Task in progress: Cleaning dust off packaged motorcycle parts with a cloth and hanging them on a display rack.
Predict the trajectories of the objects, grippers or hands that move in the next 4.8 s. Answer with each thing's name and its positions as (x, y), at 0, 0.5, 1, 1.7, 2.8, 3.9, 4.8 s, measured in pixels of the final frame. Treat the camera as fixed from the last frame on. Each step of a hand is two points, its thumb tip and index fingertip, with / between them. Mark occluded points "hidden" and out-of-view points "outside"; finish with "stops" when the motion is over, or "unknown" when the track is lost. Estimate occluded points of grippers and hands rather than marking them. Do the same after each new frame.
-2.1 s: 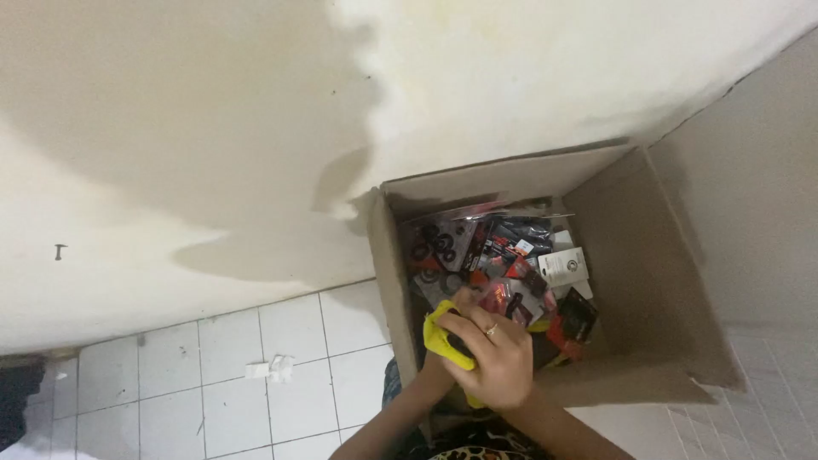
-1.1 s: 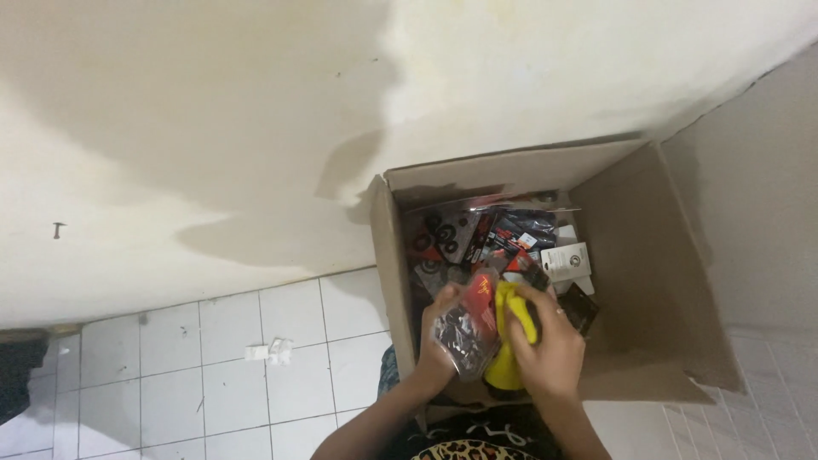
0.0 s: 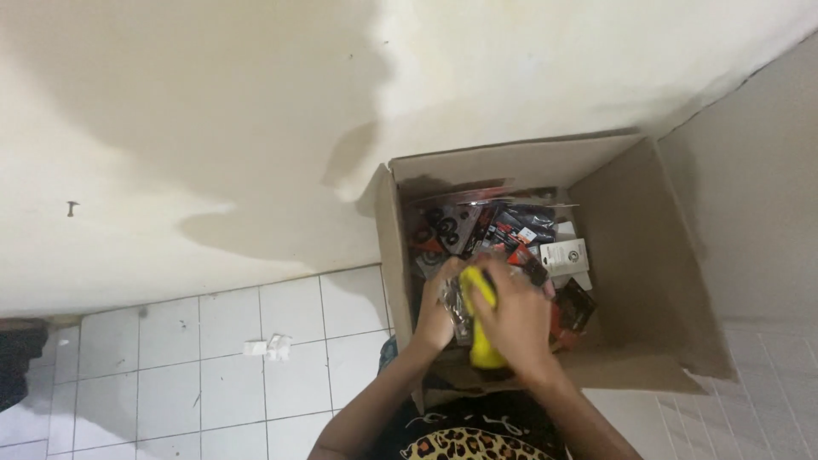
yellow and black cloth: (481, 317) (482, 307) (473, 326) (489, 306) (459, 301) (524, 313) (510, 294)
clear packet of red parts: (456, 303) (458, 300) (456, 286) (454, 294) (460, 325) (482, 318) (464, 290)
left hand: (452, 268)/(470, 273) (464, 272)/(473, 281) (463, 282)/(472, 275) (440, 282)/(448, 266) (467, 287)/(478, 285) (481, 296)/(491, 274) (444, 266)/(468, 268)
right hand: (471, 287)/(478, 267) (467, 278)/(481, 257) (463, 286)/(480, 280) (476, 266)/(498, 252) (480, 319)/(468, 284) (513, 303)/(534, 287) (505, 288)/(523, 276)

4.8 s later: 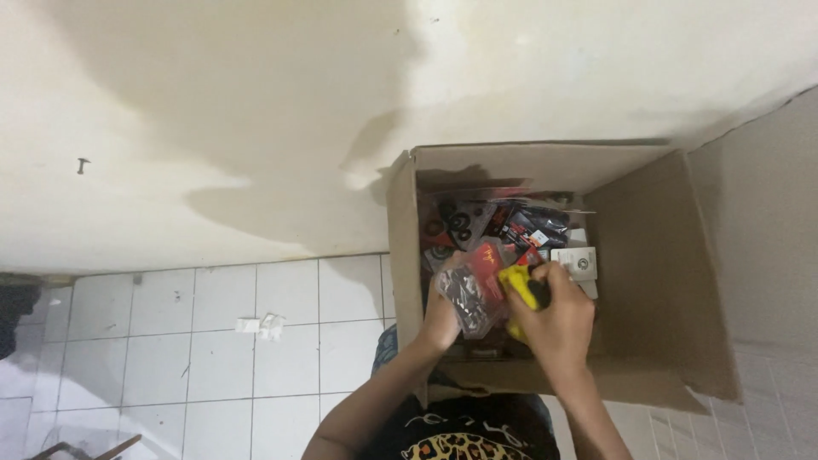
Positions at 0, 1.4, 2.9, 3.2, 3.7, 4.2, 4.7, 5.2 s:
yellow and black cloth: (520, 296) (472, 302) (496, 347) (515, 342) (502, 327) (505, 289) (498, 274) (474, 294)
clear packet of red parts: (474, 287) (492, 270) (448, 266) (475, 286) (491, 278) (468, 278) (468, 279) (462, 300)
left hand: (457, 261)/(480, 266) (476, 259)/(492, 266) (457, 261)/(466, 256) (452, 265)/(468, 274) (468, 288)/(498, 235) (441, 247)/(470, 252) (447, 251)/(486, 249) (446, 249)/(497, 249)
right hand: (515, 290)/(536, 279) (460, 294)/(480, 296) (479, 317)/(488, 267) (507, 296)/(506, 279) (479, 324)/(490, 304) (501, 242)/(515, 242) (488, 262)/(508, 228) (460, 289)/(461, 263)

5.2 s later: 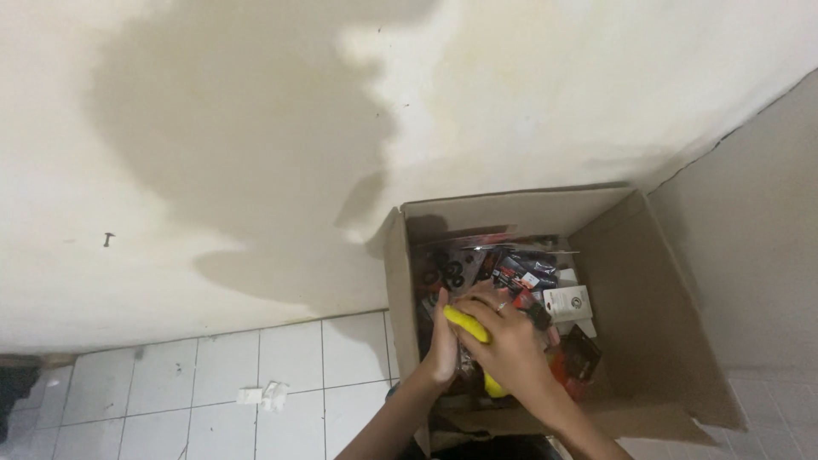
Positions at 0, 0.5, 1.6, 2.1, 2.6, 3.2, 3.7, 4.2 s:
yellow and black cloth: (473, 335) (481, 322) (500, 366) (501, 362) (494, 345) (491, 301) (480, 314) (496, 313)
clear packet of red parts: (463, 342) (468, 347) (459, 323) (465, 324) (467, 333) (468, 332) (469, 353) (457, 312)
left hand: (443, 295)/(490, 290) (448, 303)/(482, 307) (420, 301)/(466, 277) (426, 299)/(464, 289) (443, 299)/(487, 297) (439, 296)/(465, 286) (434, 295)/(483, 283) (423, 294)/(454, 265)
right hand: (459, 331)/(457, 306) (480, 331)/(467, 299) (488, 357)/(490, 332) (503, 365)/(496, 345) (487, 336)/(475, 309) (486, 304)/(495, 275) (471, 331)/(452, 315) (488, 313)/(491, 289)

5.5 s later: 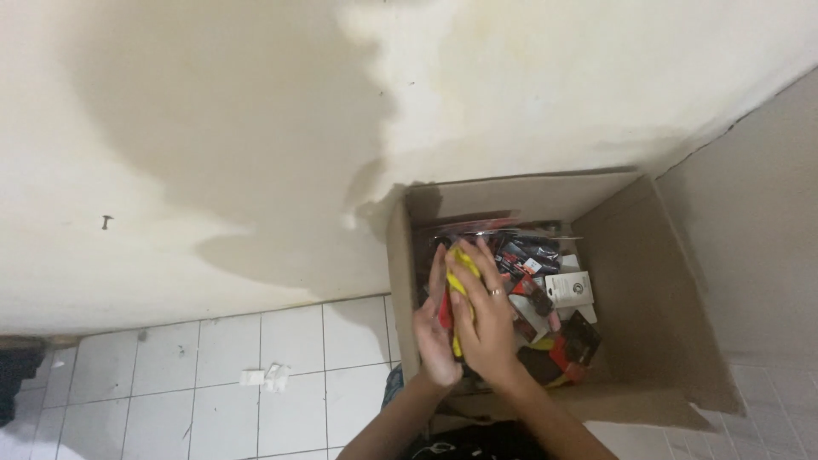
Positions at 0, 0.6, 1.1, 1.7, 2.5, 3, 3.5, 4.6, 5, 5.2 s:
yellow and black cloth: (461, 287) (447, 318) (483, 293) (543, 304) outside stops
clear packet of red parts: (445, 308) (437, 327) (457, 306) (511, 326) outside outside hidden outside outside outside
left hand: (434, 304)/(462, 279) (427, 303)/(428, 256) (437, 293)/(461, 258) (485, 299)/(521, 291) unknown
right hand: (456, 291)/(448, 256) (457, 295)/(446, 269) (484, 282)/(478, 255) (545, 296)/(545, 275) outside outside unknown

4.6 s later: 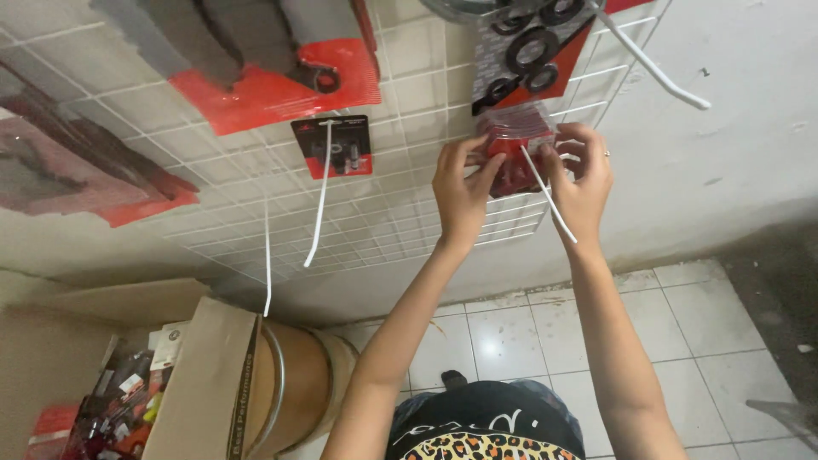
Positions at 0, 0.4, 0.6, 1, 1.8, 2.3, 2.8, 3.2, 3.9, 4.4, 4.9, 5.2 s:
yellow and black cloth: (153, 408) (153, 408) (153, 408) (153, 408) (147, 301) (70, 306) outside (111, 249) (195, 230) outside outside outside
clear packet of red parts: (515, 156) (612, 101) (636, 101) hidden hidden hidden hidden hidden hidden hidden hidden hidden
left hand: (503, 154)/(487, 139) (584, 123)/(570, 94) (573, 159)/(572, 153) (392, 266)/(394, 299) outside outside outside/(4, 248) outside/(3, 247) outside/(4, 245) outside outside outside
right hand: (539, 143)/(560, 126) (653, 97)/(666, 80) (693, 179)/(694, 171) (418, 260)/(423, 256) (213, 283)/(179, 265) (174, 282)/(168, 266) (115, 234)/(108, 212) (154, 247)/(174, 235) (216, 230)/(202, 224) outside outside outside

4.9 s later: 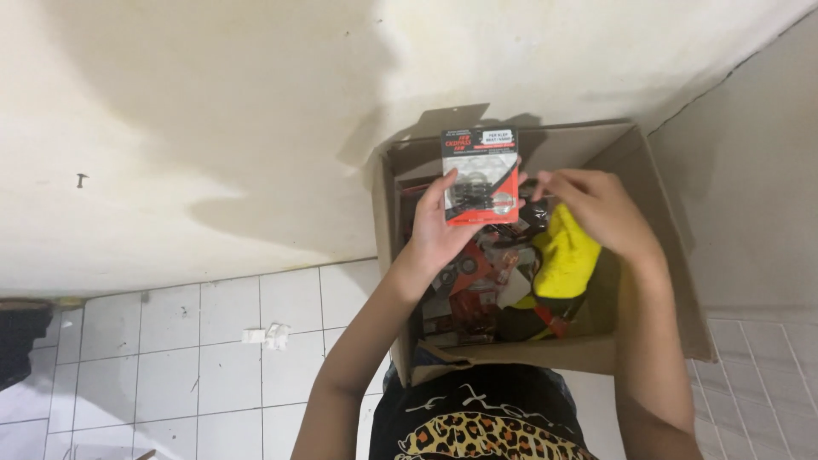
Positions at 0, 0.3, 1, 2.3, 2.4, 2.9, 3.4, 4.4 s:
yellow and black cloth: (565, 256) (585, 203) (588, 275) (583, 292) (583, 292) (582, 291) (581, 290) (517, 310)
black and orange spring pack: (481, 176) (488, 194) (493, 203) (487, 207) (487, 208) (488, 209) (487, 208) (483, 204)
dark carded parts pack: (542, 198) (566, 171) (549, 202) hidden hidden hidden hidden hidden
left hand: (455, 175)/(498, 152) (462, 195)/(495, 179) (473, 189)/(484, 191) (474, 191)/(482, 198) (474, 191)/(483, 198) (474, 191)/(483, 197) (472, 191)/(480, 197) (483, 194)/(475, 173)
right hand: (546, 176)/(537, 199) (656, 148)/(636, 156) (541, 229)/(540, 227) (568, 261)/(557, 239) (568, 261)/(559, 240) (570, 261)/(557, 240) (567, 261)/(558, 240) (496, 268)/(493, 269)

